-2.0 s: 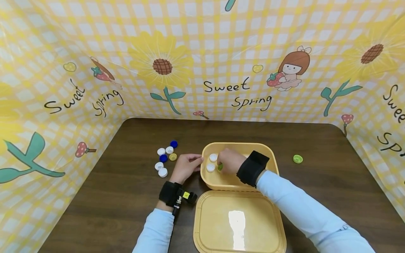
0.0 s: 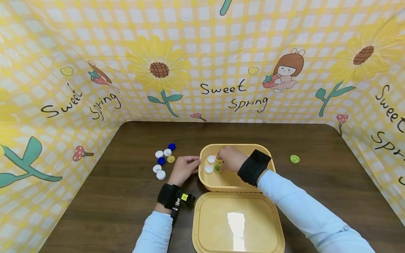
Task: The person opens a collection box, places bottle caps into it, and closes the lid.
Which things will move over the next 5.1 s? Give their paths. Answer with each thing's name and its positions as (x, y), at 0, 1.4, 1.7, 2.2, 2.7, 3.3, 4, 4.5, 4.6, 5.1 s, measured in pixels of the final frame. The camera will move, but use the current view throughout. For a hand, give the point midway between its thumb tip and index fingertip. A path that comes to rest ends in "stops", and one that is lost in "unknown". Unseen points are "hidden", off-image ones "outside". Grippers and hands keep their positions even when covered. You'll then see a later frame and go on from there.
green bottle cap: (295, 160) (295, 160) (295, 160) (295, 160) (294, 158) (294, 158) (294, 158) (290, 149) (286, 147) (268, 146)
right hand: (212, 165) (266, 142) (276, 146) (282, 152) (283, 155) (283, 158) (283, 158) (277, 150) (274, 148) (256, 147)

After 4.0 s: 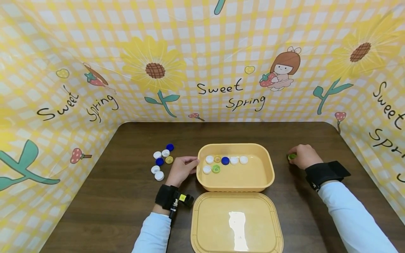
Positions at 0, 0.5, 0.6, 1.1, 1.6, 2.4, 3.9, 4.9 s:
green bottle cap: (292, 157) (287, 148) (284, 146) (265, 145) (243, 152) (228, 164) (224, 168) (226, 169)
right hand: (281, 157) (275, 149) (272, 147) (254, 146) (233, 155) (220, 167) (217, 170) (240, 150)

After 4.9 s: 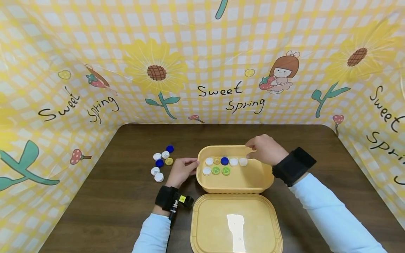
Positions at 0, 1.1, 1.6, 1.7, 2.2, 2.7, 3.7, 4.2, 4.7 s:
blue bottle cap: (170, 149) (170, 149) (170, 149) (170, 149) (170, 149) hidden hidden hidden (194, 133)
left hand: (194, 161) (194, 161) (193, 160) (193, 160) (193, 160) (176, 143) (167, 149) (168, 143) (193, 133)
right hand: (239, 152) (259, 158) stops

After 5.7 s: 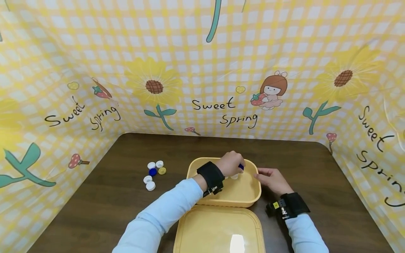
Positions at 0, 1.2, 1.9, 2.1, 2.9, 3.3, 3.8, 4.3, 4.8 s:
blue bottle cap: (241, 167) (247, 177) (247, 176) (246, 175) (243, 176) stops
left hand: (237, 169) (237, 177) (239, 176) (239, 176) (203, 150) (170, 161) (143, 173) (140, 178) (143, 176)

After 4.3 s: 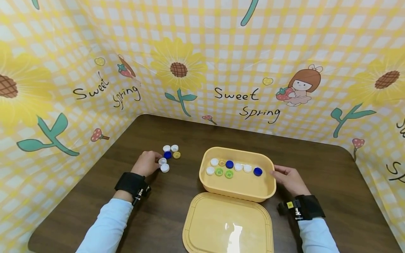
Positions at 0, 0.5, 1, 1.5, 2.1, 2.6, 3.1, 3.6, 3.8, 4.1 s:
white bottle cap: (163, 162) (164, 162) (163, 162) (160, 160) (181, 148) (215, 145) (247, 154) (261, 167) (263, 172) (263, 176)
left hand: (156, 160) (159, 159) (160, 159) (157, 157) (179, 146) (213, 146) (244, 153) (258, 167) (258, 172) (254, 176)

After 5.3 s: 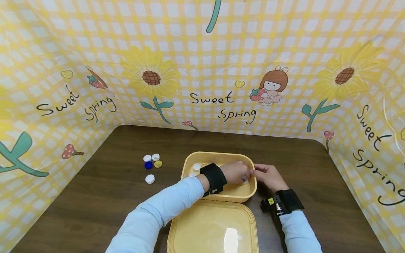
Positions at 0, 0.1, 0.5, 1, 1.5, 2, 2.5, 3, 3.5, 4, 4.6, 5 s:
white bottle cap: (150, 179) (150, 179) (150, 179) (150, 179) (150, 179) (150, 179) (150, 179) (150, 178) (152, 176) (164, 161) (202, 156) (218, 162)
left hand: (237, 180) (237, 180) (240, 175) (219, 157) (175, 154) (152, 168) (147, 176) (148, 177) (149, 175) (162, 161) (200, 157) (216, 163)

